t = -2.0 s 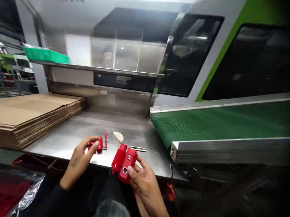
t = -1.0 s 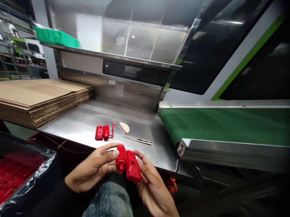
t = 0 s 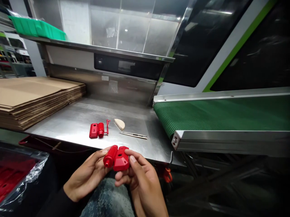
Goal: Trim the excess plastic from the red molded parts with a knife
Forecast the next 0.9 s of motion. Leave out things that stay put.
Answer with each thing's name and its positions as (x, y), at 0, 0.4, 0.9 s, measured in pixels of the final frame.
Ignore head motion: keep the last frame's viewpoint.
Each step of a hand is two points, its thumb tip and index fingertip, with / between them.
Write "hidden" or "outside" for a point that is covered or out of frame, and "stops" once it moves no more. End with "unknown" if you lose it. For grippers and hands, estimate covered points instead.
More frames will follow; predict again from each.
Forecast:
red molded plastic part: (116, 158) (111, 160) (108, 171)
left hand: (110, 151)/(117, 148) (106, 156)/(106, 152) (98, 162)/(106, 146)
right hand: (131, 156)/(125, 152) (131, 161)/(130, 148) (123, 159)/(116, 156)

